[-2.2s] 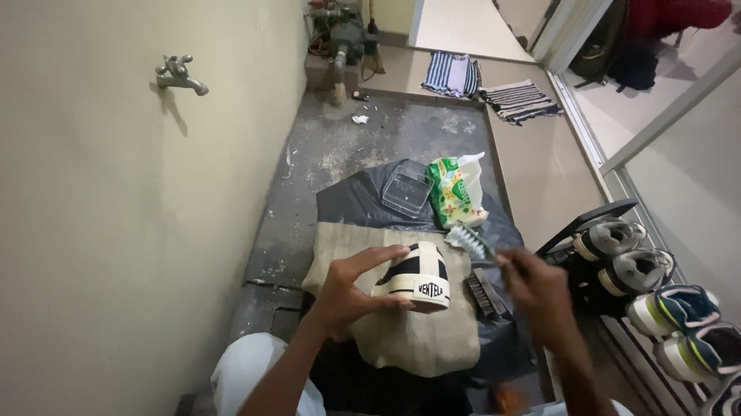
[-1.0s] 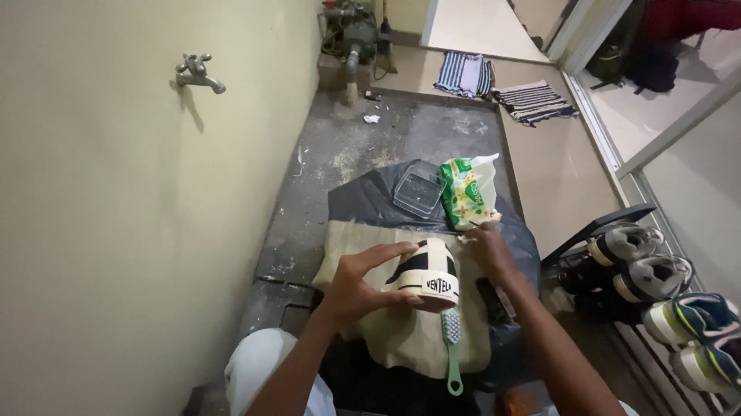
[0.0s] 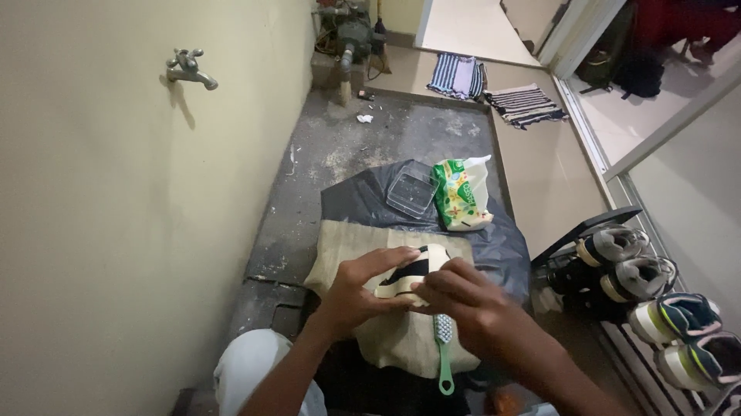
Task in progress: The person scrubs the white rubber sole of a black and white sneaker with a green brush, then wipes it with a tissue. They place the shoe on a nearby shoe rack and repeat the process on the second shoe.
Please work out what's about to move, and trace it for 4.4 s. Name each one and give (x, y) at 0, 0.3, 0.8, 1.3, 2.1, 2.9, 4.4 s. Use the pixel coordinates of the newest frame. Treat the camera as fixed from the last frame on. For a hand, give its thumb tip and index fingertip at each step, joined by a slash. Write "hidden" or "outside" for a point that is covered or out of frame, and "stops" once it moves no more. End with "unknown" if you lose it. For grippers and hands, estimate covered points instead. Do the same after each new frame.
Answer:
black and white sneaker: (412, 273) (413, 271) (416, 280) (422, 279) (409, 270) (407, 267) (392, 272)
crumpled white tissue: hidden hidden (452, 291) (458, 311) (431, 308) (431, 310) (442, 292)
left hand: (414, 303)/(415, 252) (415, 302)/(417, 251) (417, 308)/(418, 257) (413, 305)/(412, 252) (400, 289)/(394, 238) (399, 283)/(392, 234) (386, 286)/(378, 229)
right hand: (443, 300)/(413, 289) (453, 297)/(413, 291) (453, 319)/(448, 301) (447, 330)/(459, 310) (438, 317)/(432, 304) (433, 311)/(429, 305) (441, 294)/(438, 279)

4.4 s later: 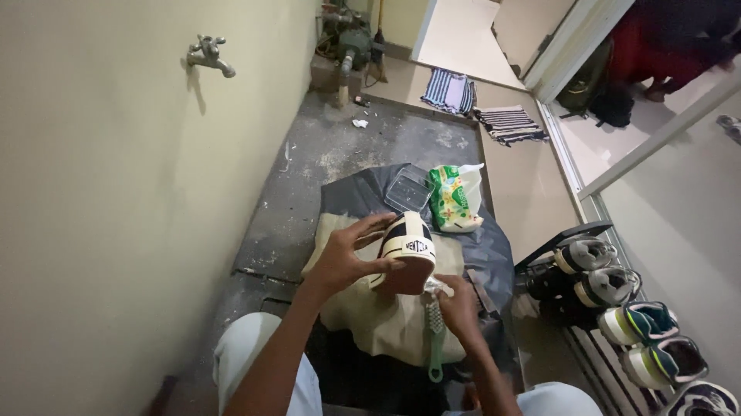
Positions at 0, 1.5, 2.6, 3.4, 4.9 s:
black and white sneaker: (406, 254) (398, 277) (463, 267) outside outside
left hand: (401, 266)/(394, 216) (397, 352)/(412, 332) (452, 297)/(449, 287) outside outside
right hand: (436, 288)/(434, 275) (417, 320)/(414, 320) (508, 313)/(498, 304) outside outside

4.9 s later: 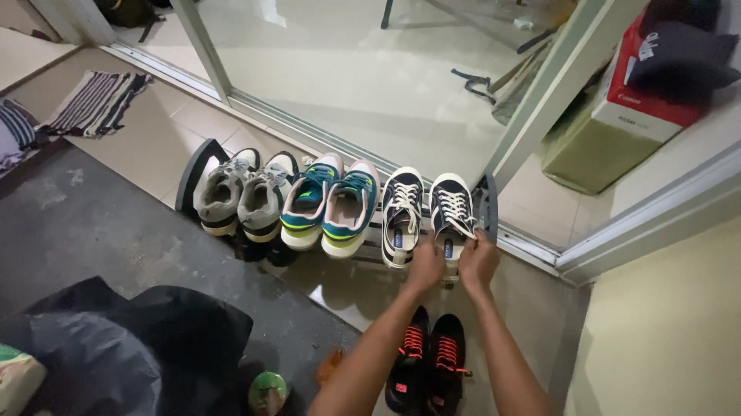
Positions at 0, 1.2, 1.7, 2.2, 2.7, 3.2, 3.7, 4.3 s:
black shoe with orange laces: (409, 356) (408, 351) (409, 356) (408, 358) (390, 313) (389, 293) (390, 295) (392, 274)
black shoe with orange laces: (447, 363) (445, 365) (445, 365) (444, 365) (424, 316) (422, 290) (425, 293) (424, 270)
left hand: (443, 251)/(435, 234) (412, 346)/(410, 343) (397, 389)/(387, 380) (394, 367)/(391, 366) (380, 349)/(381, 350) (382, 321)/(376, 327) (379, 319)/(374, 310) (385, 269)/(384, 278)
right hand: (473, 240)/(472, 233) (451, 379)/(462, 376) unknown

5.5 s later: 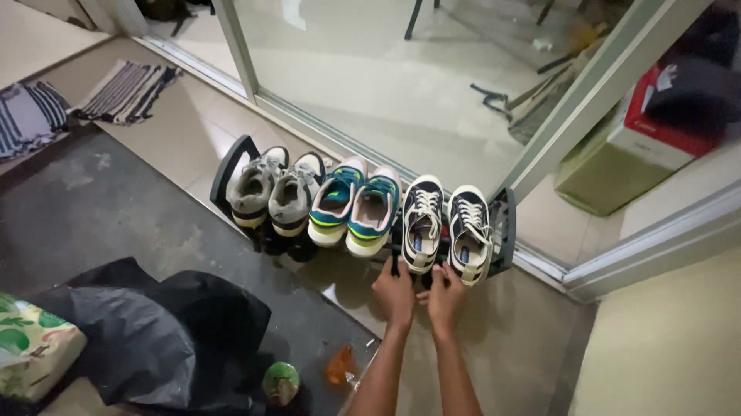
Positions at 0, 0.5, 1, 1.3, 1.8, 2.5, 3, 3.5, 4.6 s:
black and white sneaker: (423, 222) (419, 218) (416, 211) (375, 220) outside outside outside outside outside
left hand: (405, 263)/(400, 262) (410, 244)/(406, 251) (393, 253)/(390, 258) (335, 293)/(336, 304) outside outside outside outside outside
right hand: (435, 269)/(443, 265) (430, 247)/(431, 250) (436, 251)/(432, 262) (398, 288)/(396, 297) outside outside outside outside outside

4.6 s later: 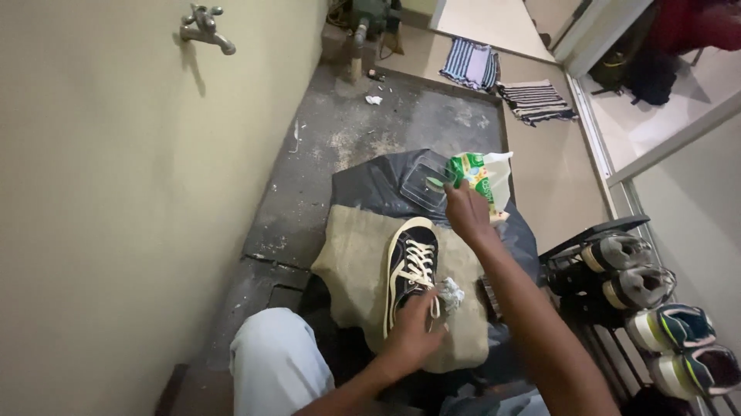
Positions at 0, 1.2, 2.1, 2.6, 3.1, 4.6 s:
green scrub brush: (443, 187) (498, 245) (466, 299) (450, 281) (443, 315) (436, 320)
left hand: (444, 323)/(440, 287) (411, 295)/(403, 272) (385, 275)/(381, 271) (422, 299)/(409, 264) (416, 351)/(415, 268) (417, 347)/(415, 269)
right hand: (454, 193)/(442, 181) (499, 251)/(495, 242) (470, 318)/(466, 305) (449, 308)/(451, 281) (437, 349)/(435, 319) (427, 358)/(431, 320)

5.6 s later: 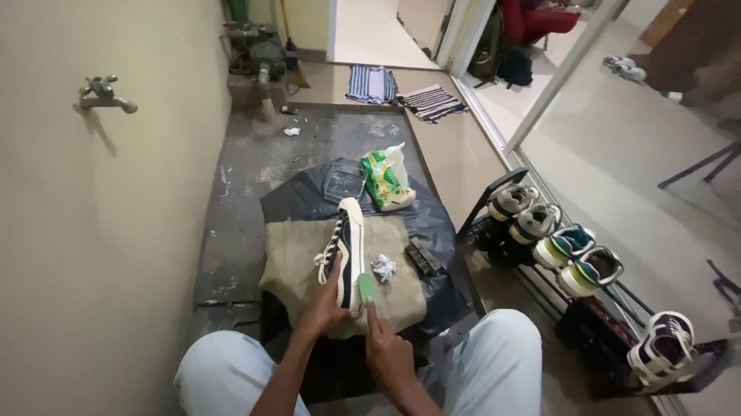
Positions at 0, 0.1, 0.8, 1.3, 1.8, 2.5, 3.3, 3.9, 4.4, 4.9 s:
green scrub brush: (368, 296) (367, 286) (367, 289) (363, 268) (362, 241) (357, 261) (367, 284) (370, 316) (366, 303) (400, 262)
right hand: (372, 334)/(370, 299) (370, 323)/(368, 289) (371, 328)/(369, 292) (372, 306)/(364, 270) (372, 275)/(362, 241) (370, 299)/(361, 265) (376, 322)/(369, 288) (379, 352)/(372, 320) (372, 342)/(369, 309) (403, 275)/(402, 265)

